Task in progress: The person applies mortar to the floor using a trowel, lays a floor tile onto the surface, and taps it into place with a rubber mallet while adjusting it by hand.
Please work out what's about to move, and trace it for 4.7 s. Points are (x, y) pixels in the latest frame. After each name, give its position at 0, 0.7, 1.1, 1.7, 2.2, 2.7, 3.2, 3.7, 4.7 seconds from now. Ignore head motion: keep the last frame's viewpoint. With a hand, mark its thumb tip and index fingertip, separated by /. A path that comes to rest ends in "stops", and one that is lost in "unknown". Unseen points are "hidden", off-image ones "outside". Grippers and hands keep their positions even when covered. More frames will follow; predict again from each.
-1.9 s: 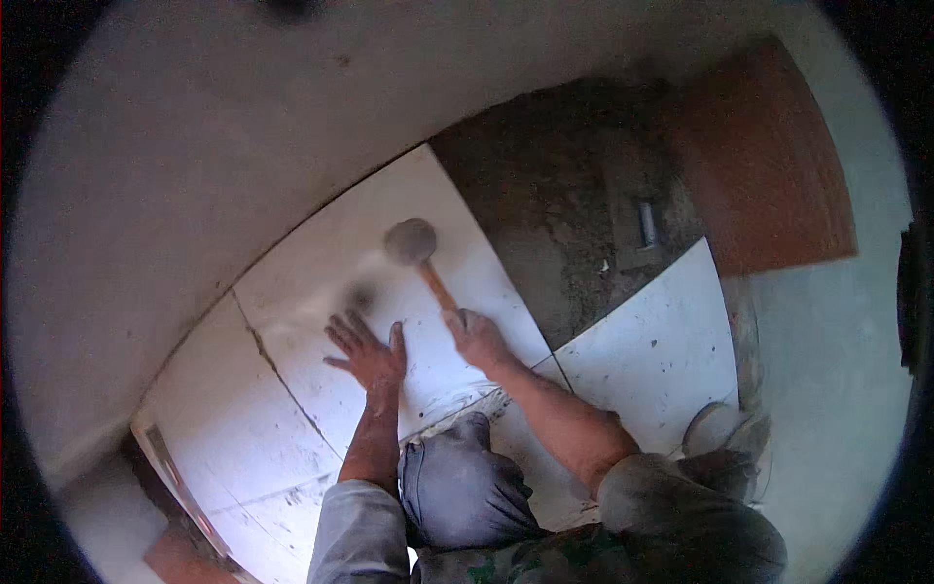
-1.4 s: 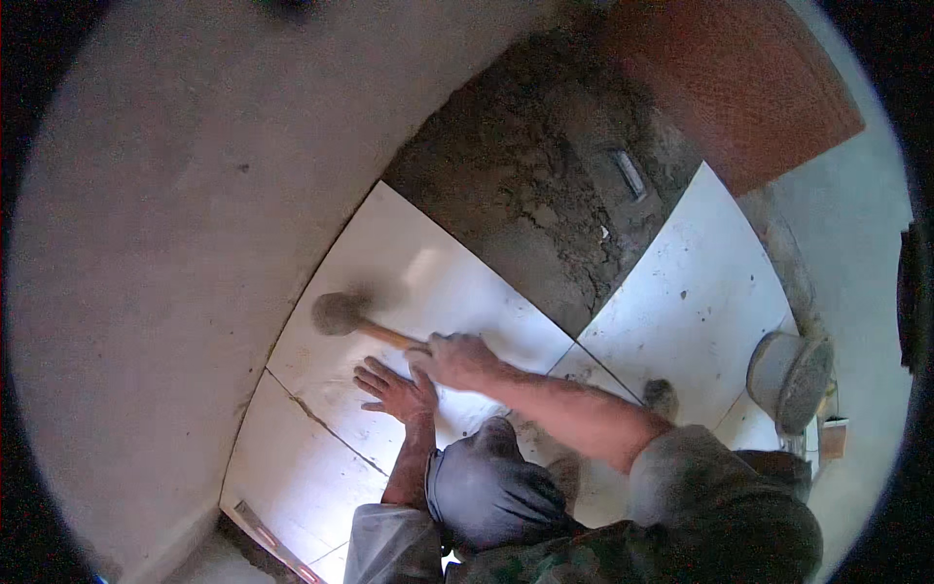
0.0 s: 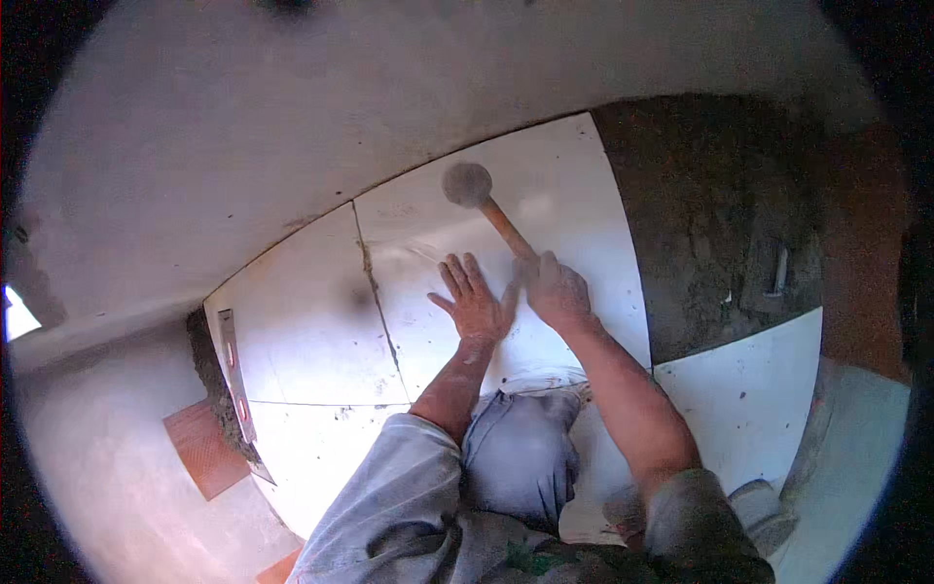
rubber mallet with wooden handle: (486, 206) (602, 222) (620, 245) (610, 280) (626, 213) (657, 223) (663, 337) hidden hidden
left hand: (513, 285)/(464, 257) (509, 281)/(459, 256) (538, 288)/(515, 254) (585, 319)/(553, 275) (567, 308)/(539, 270) (585, 300)/(549, 262) (472, 306)/(435, 295) (375, 420)/(364, 437) (378, 421)/(366, 438)
right hand: (524, 269)/(543, 269) (599, 292)/(602, 301) (619, 317)/(617, 305) (596, 344)/(612, 335) (612, 300)/(617, 305) (648, 275)/(633, 283) (681, 370)/(696, 367) (445, 243)/(445, 207) (362, 258)/(356, 231)

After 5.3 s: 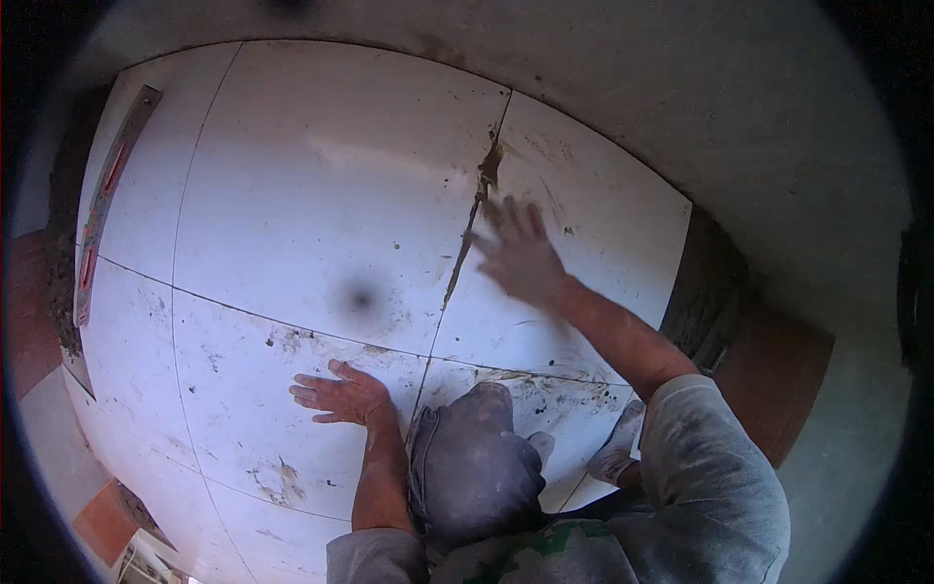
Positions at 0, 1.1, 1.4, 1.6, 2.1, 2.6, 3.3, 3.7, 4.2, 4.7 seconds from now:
right hand: (483, 265)/(474, 236) (475, 239)/(476, 214) (450, 144)/(467, 108) (489, 121)/(511, 94) (485, 120)/(503, 95) (447, 114)/(473, 85) (258, 92)/(264, 51) (245, 84)/(246, 42) (310, 129)/(314, 87) (590, 287)/(584, 264)

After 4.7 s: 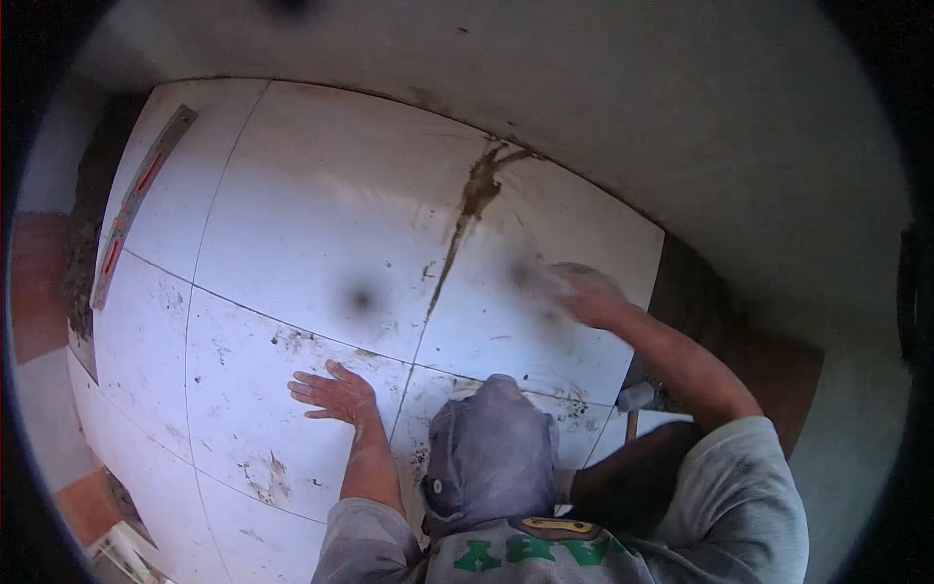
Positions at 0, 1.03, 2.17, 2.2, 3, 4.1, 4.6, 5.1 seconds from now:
rubber mallet with wooden handle: (633, 410) (643, 354) (347, 84) (352, 77) (339, 88) (308, 76) (320, 82) (395, 115)
left hand: (331, 364)/(296, 375) (393, 198)/(350, 176) (371, 181)/(333, 175) (369, 181)/(330, 175) (365, 176)/(325, 172) unknown
right hand: (556, 306)/(551, 286) (649, 396)/(655, 393) (402, 163)/(418, 166) (402, 160)/(417, 162) (388, 158)/(404, 162) (359, 148)/(364, 133) (366, 144)/(383, 142) (425, 197)/(433, 198)

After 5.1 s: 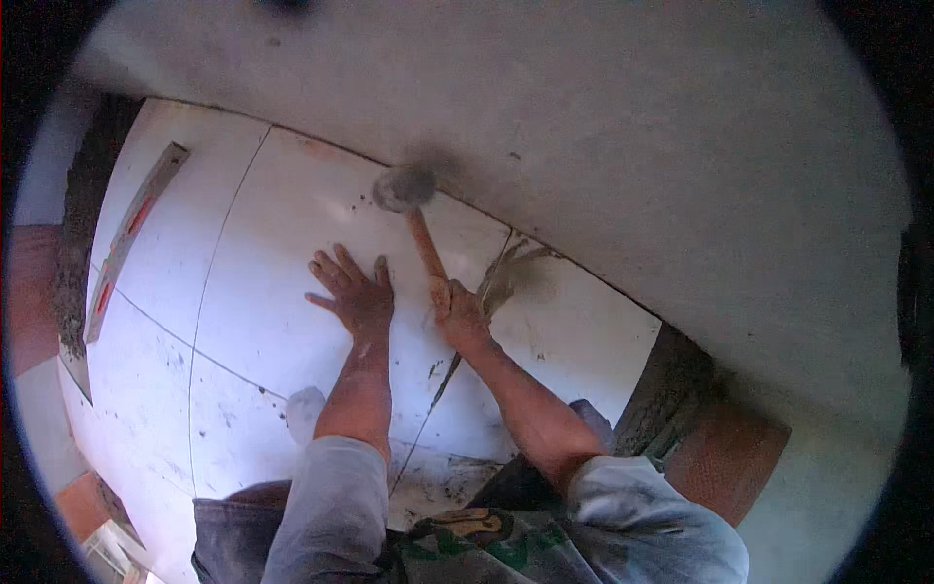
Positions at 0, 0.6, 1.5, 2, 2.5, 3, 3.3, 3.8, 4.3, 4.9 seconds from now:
rubber mallet with wooden handle: (413, 213) (410, 209) (424, 170) (379, 183) (358, 174) (651, 406) (633, 401) (599, 390) (558, 377) (360, 409)
left hand: (378, 260)/(335, 247) (378, 277)/(333, 263) (375, 265)/(330, 253) (384, 260)/(339, 248) (368, 262)/(323, 250) (374, 284)/(350, 256) (362, 404)/(328, 393) (368, 425)/(338, 413) (329, 397)/(302, 381) (333, 404)/(306, 393)
right hand: (435, 295)/(443, 292) (433, 325)/(441, 311) (408, 248)/(419, 243) (405, 261)/(419, 261) (407, 272)/(415, 263) (632, 452)/(627, 457) (609, 471)/(608, 474) (599, 455)/(603, 453) (576, 425)/(583, 417) (400, 447)/(415, 439)

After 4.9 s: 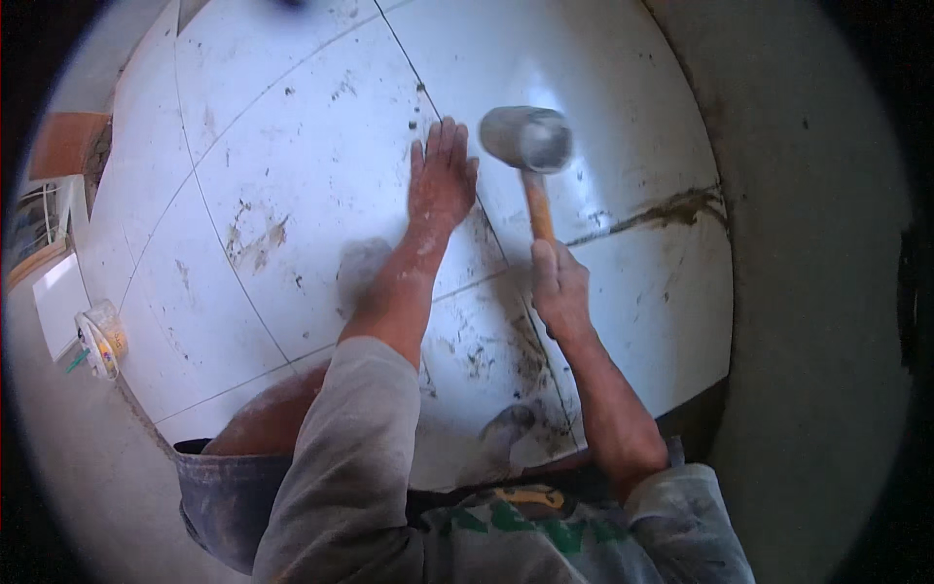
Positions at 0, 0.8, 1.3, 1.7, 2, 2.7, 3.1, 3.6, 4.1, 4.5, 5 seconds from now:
rubber mallet with wooden handle: (531, 171) (546, 167) (623, 173) (703, 137) (698, 121) (657, 3) (673, 4) outside (736, 45) (730, 13) (728, 41)
left hand: (472, 161)/(461, 127) (461, 155)/(444, 121) (550, 133)/(527, 92) (616, 126)/(584, 74) (622, 128)/(590, 76) (622, 64)/(594, 24) (623, 70)/(596, 30) (615, 69)/(592, 27) stops
right hand: (535, 239)/(541, 252) (549, 248)/(558, 255) (602, 236)/(601, 251) (663, 188)/(649, 203) (655, 173)/(663, 170) (639, 63)/(653, 66) (656, 50)/(665, 46) (678, 30)/(688, 33) (681, 77)/(686, 78) (704, 69)/(690, 83) (703, 90)/(693, 101)

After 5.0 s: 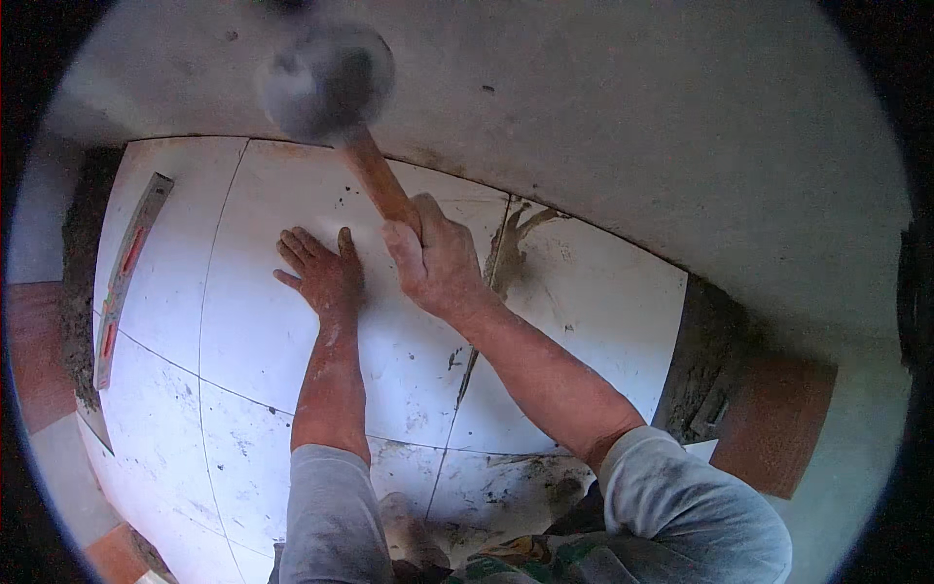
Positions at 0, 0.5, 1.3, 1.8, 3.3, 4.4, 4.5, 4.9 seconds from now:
rubber mallet with wooden handle: (352, 134) (441, 195) hidden hidden hidden hidden hidden hidden
left hand: (343, 235)/(295, 230) (346, 230)/(296, 226) (257, 355)/(227, 373) (260, 361)/(233, 370) (247, 362)/(219, 373) (288, 393)/(257, 388) (308, 402)/(275, 396) (255, 387)/(229, 382)
right hand: (384, 230)/(400, 226) (479, 284)/(483, 272) (661, 411)/(668, 396) (323, 215)/(327, 172) (501, 220)/(508, 200) (433, 474)/(415, 448) (446, 474)/(425, 451) (470, 475)/(449, 455)

